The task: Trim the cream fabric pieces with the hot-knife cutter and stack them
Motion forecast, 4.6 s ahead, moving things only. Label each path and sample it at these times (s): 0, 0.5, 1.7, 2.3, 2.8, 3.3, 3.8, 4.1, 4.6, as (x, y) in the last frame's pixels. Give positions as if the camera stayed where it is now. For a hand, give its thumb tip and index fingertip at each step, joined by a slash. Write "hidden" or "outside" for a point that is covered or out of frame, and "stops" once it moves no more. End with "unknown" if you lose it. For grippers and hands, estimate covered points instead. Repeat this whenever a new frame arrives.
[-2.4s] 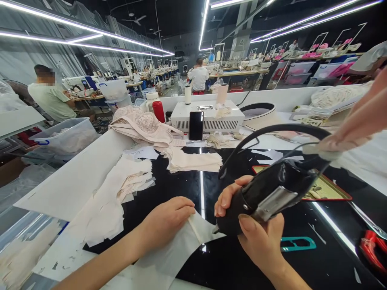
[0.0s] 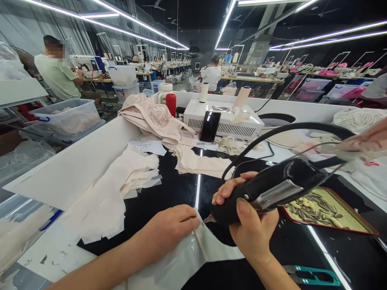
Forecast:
black hot-knife cutter: (269, 189) (299, 201) (320, 209) (354, 239) (362, 245) (322, 222) (306, 217) (299, 213) (290, 209)
cream fabric piece with seam: (180, 258) (184, 259) (185, 262) (174, 236) (173, 236) stops
left hand: (193, 225)/(201, 225) (197, 232)/(207, 235) (194, 235)/(206, 235) (207, 244)/(217, 246) (199, 245)/(215, 247) stops
right hand: (237, 194)/(242, 179) (263, 204)/(264, 185) (275, 217)/(275, 192) (292, 238)/(294, 211) (298, 244)/(296, 214) (270, 224)/(273, 203) (259, 219)/(263, 199) (257, 218)/(262, 195) (251, 213)/(255, 191)

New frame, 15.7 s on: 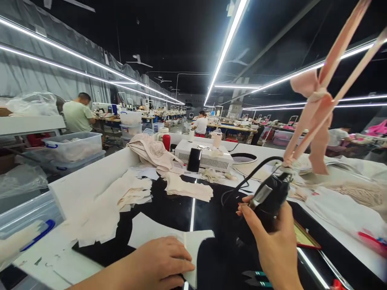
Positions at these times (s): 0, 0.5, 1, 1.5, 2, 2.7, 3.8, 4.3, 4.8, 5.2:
black hot-knife cutter: (268, 201) (263, 211) (257, 223) (247, 231) (238, 229) (238, 228) hidden hidden hidden (225, 229)
left hand: (187, 288)/(196, 274) (193, 283)/(189, 279) (199, 283)/(189, 284) (197, 279)/(196, 287) (197, 282)/(199, 286) (197, 277)/(198, 273) unknown

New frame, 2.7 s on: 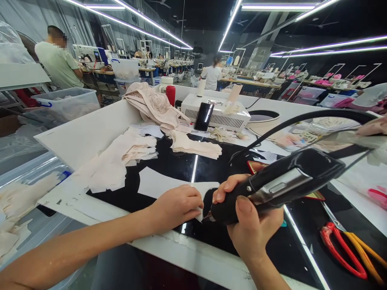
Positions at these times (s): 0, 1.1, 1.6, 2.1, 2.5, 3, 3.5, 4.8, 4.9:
black hot-knife cutter: (275, 185) hidden hidden hidden (253, 186) (255, 184) (255, 182) (258, 180) (258, 180)

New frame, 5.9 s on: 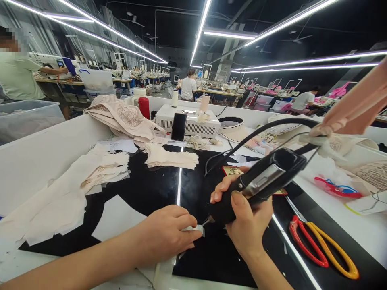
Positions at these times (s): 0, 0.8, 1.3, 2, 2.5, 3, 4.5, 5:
black hot-knife cutter: (257, 184) (256, 183) (259, 184) (266, 190) (263, 192) (243, 181) (247, 192) (256, 194)
cream fabric piece with seam: (136, 227) (130, 226) (132, 225) (137, 226) (142, 227) (142, 230) stops
left hand: (194, 244)/(199, 237) (192, 241)/(198, 230) (190, 239)/(199, 229) (187, 228)/(197, 229) (179, 225)/(185, 231) (182, 224)/(182, 234) stops
right hand: (230, 186)/(241, 172) (228, 187)/(239, 172) (229, 187)/(240, 172) (233, 194)/(243, 180) (232, 197)/(244, 178) (216, 185)/(227, 169) (219, 194)/(233, 177) (225, 195)/(240, 177)

